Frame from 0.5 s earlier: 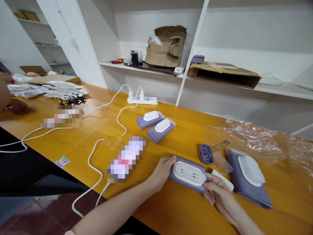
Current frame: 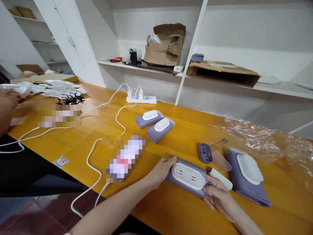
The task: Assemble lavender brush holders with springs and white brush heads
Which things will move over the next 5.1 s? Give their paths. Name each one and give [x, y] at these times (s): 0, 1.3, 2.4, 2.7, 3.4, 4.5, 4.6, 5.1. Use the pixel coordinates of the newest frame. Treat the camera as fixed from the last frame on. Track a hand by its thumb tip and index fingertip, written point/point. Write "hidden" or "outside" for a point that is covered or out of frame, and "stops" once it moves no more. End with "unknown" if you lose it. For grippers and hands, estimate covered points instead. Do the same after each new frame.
lavender holder with white brush head: [188, 177] [187, 171] [173, 153] [171, 156] [178, 162] [180, 168] [180, 167] [184, 171]
left hand: [178, 156]/[177, 168] [175, 157]/[173, 164] [163, 148]/[167, 144] [163, 151]/[165, 144] [169, 150]/[170, 152] [171, 153]/[172, 154] [169, 153]/[169, 152] [171, 154]/[168, 153]
right hand: [202, 188]/[203, 188] [199, 185]/[194, 178] [228, 180]/[224, 178] [223, 185]/[218, 177] [221, 182]/[218, 175] [225, 172]/[216, 164] [222, 172]/[219, 165] [226, 173]/[221, 165]

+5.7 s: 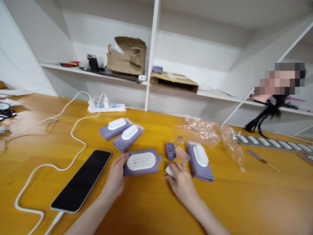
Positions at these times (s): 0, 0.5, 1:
right hand: [170, 175]/[166, 166] [169, 158]/[175, 155] [169, 155]/[174, 153]

